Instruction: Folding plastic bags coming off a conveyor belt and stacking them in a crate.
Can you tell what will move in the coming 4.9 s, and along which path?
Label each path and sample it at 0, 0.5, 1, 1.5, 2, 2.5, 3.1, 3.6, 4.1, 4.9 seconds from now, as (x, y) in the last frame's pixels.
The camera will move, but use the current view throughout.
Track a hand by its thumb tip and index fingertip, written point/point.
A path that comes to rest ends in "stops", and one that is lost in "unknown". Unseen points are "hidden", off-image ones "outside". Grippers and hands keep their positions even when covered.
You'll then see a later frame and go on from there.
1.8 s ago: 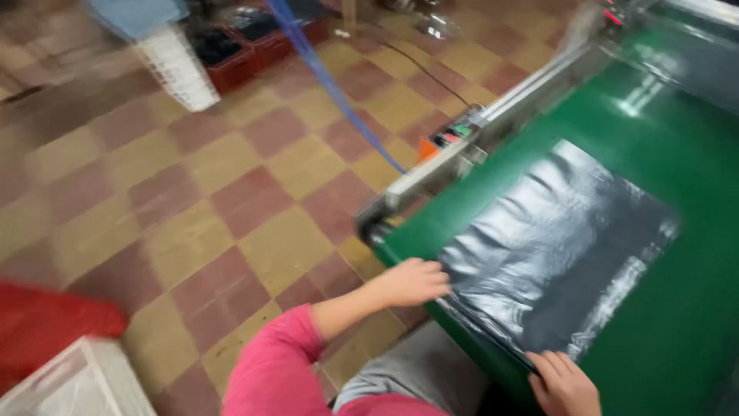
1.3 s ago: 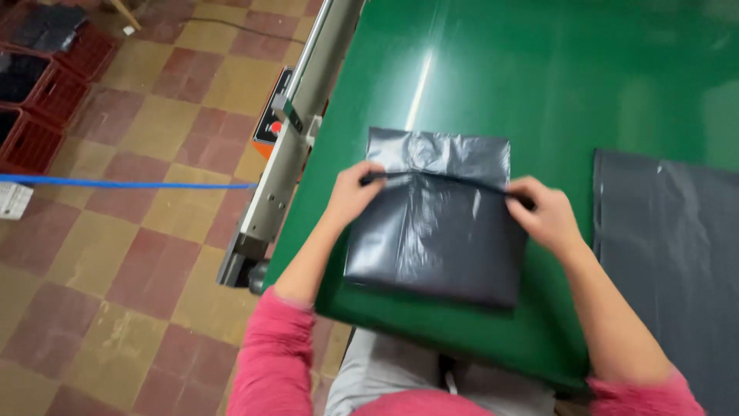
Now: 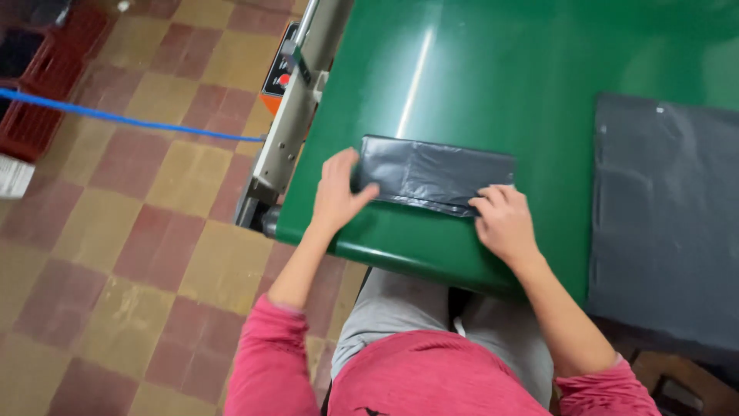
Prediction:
dark grey plastic bag: (435, 176) (436, 232) (437, 210) (444, 198) stops
dark grey plastic bag: (670, 214) (670, 214) (670, 214) (690, 199) (630, 236) (602, 195) (613, 206) (608, 218) (585, 203) (602, 251)
left hand: (372, 185)/(353, 153) (407, 239)/(404, 242) (404, 193)/(387, 190) (609, 312)/(650, 307) (587, 306)/(625, 294) (593, 123)/(573, 122) (642, 232)/(642, 180) (625, 263)/(634, 194) (596, 155)/(604, 165) (542, 277)/(535, 265)
right hand: (482, 219)/(473, 203) (416, 281)/(415, 263) (510, 286)/(487, 272) (637, 318)/(632, 300) (707, 357)/(719, 338) (722, 179)/outside (676, 292)/(735, 279) outside (669, 159)/(676, 146) (557, 283)/(570, 256)

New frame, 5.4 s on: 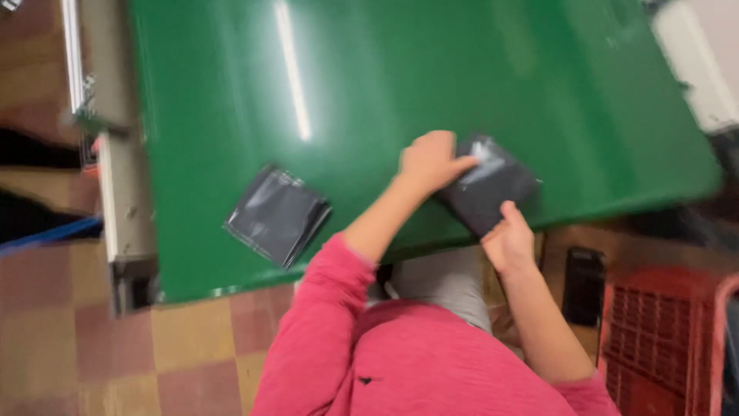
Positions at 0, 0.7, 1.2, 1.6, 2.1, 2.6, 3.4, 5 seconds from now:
dark grey plastic bag: (277, 216) (271, 327) (254, 327) (242, 336) (228, 371) (355, 216) (383, 214) hidden
dark grey plastic bag: (487, 185) (261, 272) (277, 364) (269, 373) (255, 409) (370, 282) (367, 168) hidden
left hand: (476, 160)/(448, 149) (250, 241)/(224, 229) (259, 334)/(260, 325) (259, 352)/(262, 331) (240, 396)/(220, 399) (346, 258)/(323, 251) (345, 177)/(332, 175) (246, 295)/(241, 299)
right hand: (506, 200)/(496, 188) (278, 244)/(274, 221) (298, 347)/(288, 326) (280, 365)/(269, 352) (276, 384)/(260, 378) (400, 275)/(408, 228) (394, 151)/(368, 121) unknown

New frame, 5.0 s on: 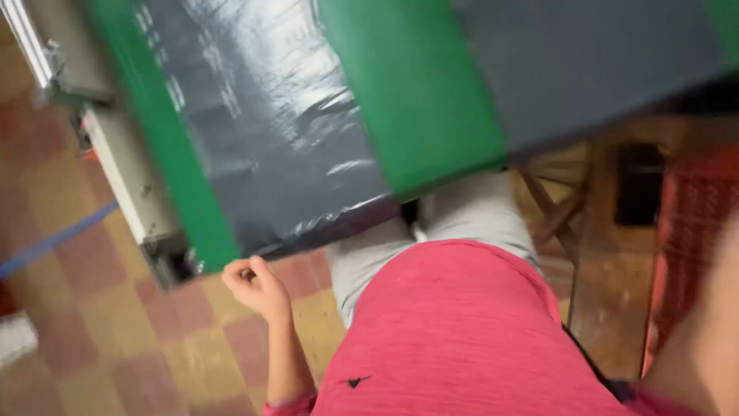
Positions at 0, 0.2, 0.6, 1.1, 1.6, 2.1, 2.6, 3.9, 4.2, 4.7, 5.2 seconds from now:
dark grey plastic bag: (277, 121) (277, 121) (257, 173) (264, 132) (281, 130) (260, 143) (255, 164) (306, 160) (319, 145) (339, 94) (339, 94)
dark grey plastic bag: (589, 64) (589, 64) (589, 64) (589, 64) (589, 64) (589, 64) (589, 64) (589, 64) (589, 64) (536, 53) (494, 35)
left hand: (266, 254)/(262, 258) (225, 259)/(239, 252) (224, 267)/(231, 268) (161, 146)/(177, 131) (214, 123)/(198, 108) (183, 134)/(241, 127) (244, 225)/(221, 201) (265, 143)/(290, 162) (295, 139)/(276, 138) (502, 154)/(530, 135) (429, 13)/(425, 17)

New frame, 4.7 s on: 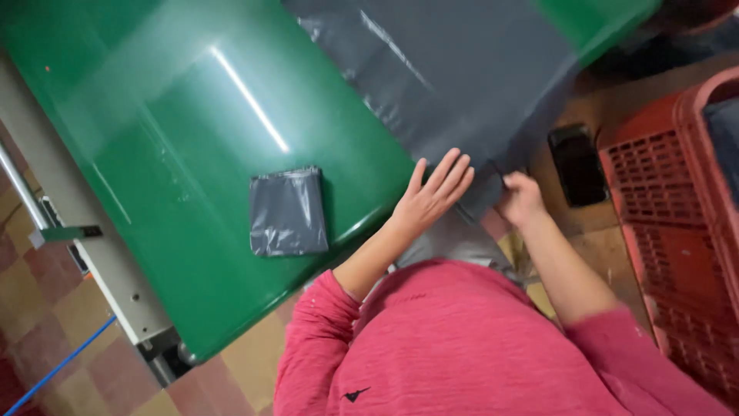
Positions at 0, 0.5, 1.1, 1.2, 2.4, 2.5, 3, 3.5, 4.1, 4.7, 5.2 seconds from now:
dark grey plastic bag: (288, 213) (288, 213) (294, 223) (298, 231) (313, 272) (319, 270) (340, 254) (380, 204) (417, 143) stops
dark grey plastic bag: (445, 87) (401, 86) (405, 98) (399, 87) (469, 119) (483, 126) (416, 91) (448, 73) (416, 78) stops
dark grey plastic bag: hidden hidden hidden hidden (22, 255) (22, 255) (22, 255) (22, 255) (22, 255) outside outside
left hand: (449, 193)/(466, 170) (333, 99)/(331, 102) (264, 208)/(227, 197) (283, 225)/(249, 219) (258, 309)/(244, 299) (259, 309)/(245, 299) (285, 273)/(275, 257) (344, 170)/(339, 157) (265, 371)/(272, 376) (265, 373)/(268, 371) outside
right hand: (511, 178)/(490, 159) (483, 44)/outside (409, 36)/outside (405, 25)/outside unknown

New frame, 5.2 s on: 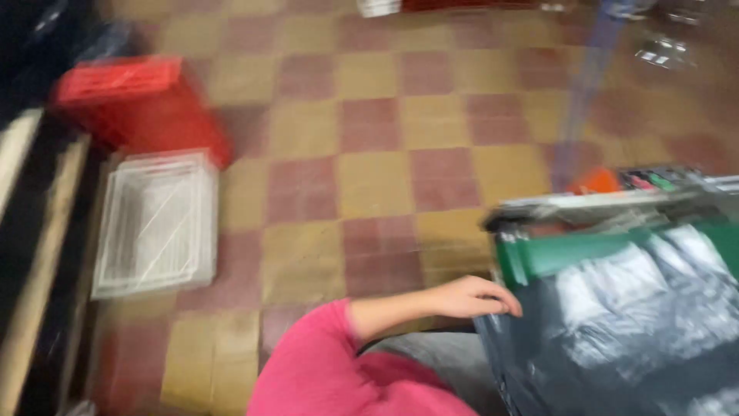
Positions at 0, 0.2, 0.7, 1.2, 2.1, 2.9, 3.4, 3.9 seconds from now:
dark grey plastic bag: (624, 335) (667, 265) (685, 213) (696, 198) (726, 280) (619, 183) (614, 189) (609, 194)
left hand: (498, 308)/(516, 307) (485, 288)/(538, 279) (637, 146)/(630, 135) (650, 183)/(649, 172) (545, 246)/(553, 239) unknown
right hand: (535, 415)/(542, 395) outside/(611, 410) outside (699, 216)/(713, 209) (576, 285)/(601, 257) (555, 231)/(562, 210) unknown

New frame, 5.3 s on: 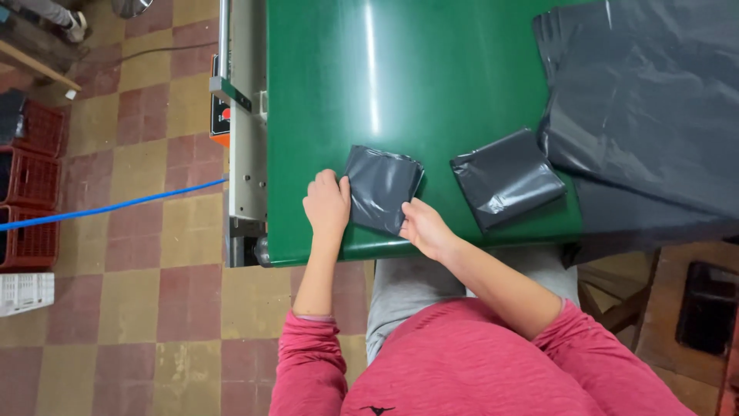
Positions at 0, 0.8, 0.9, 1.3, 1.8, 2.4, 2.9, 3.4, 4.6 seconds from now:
dark grey plastic bag: (507, 178) (507, 178) (507, 178) (522, 201) (504, 151) (454, 178) outside hidden hidden
dark grey plastic bag: (652, 104) (652, 104) (652, 104) (652, 104) (652, 104) (652, 104) (652, 104) (588, 118) (428, 192)
dark grey plastic bag: (382, 188) (437, 148) (489, 145) (512, 157) (504, 123) (489, 164) outside hidden hidden
left hand: (348, 178)/(335, 178) (382, 166)/(365, 154) (397, 155)/(382, 141) (503, 170)/(495, 137) (508, 153)/(491, 116) (484, 154)/(478, 140) unknown
right hand: (403, 204)/(393, 200) (469, 146)/(480, 127) (524, 125)/(522, 107) (526, 155)/(525, 146) (526, 138)/(527, 116) (507, 167)/(522, 127) outside outside (447, 149)/(448, 128)

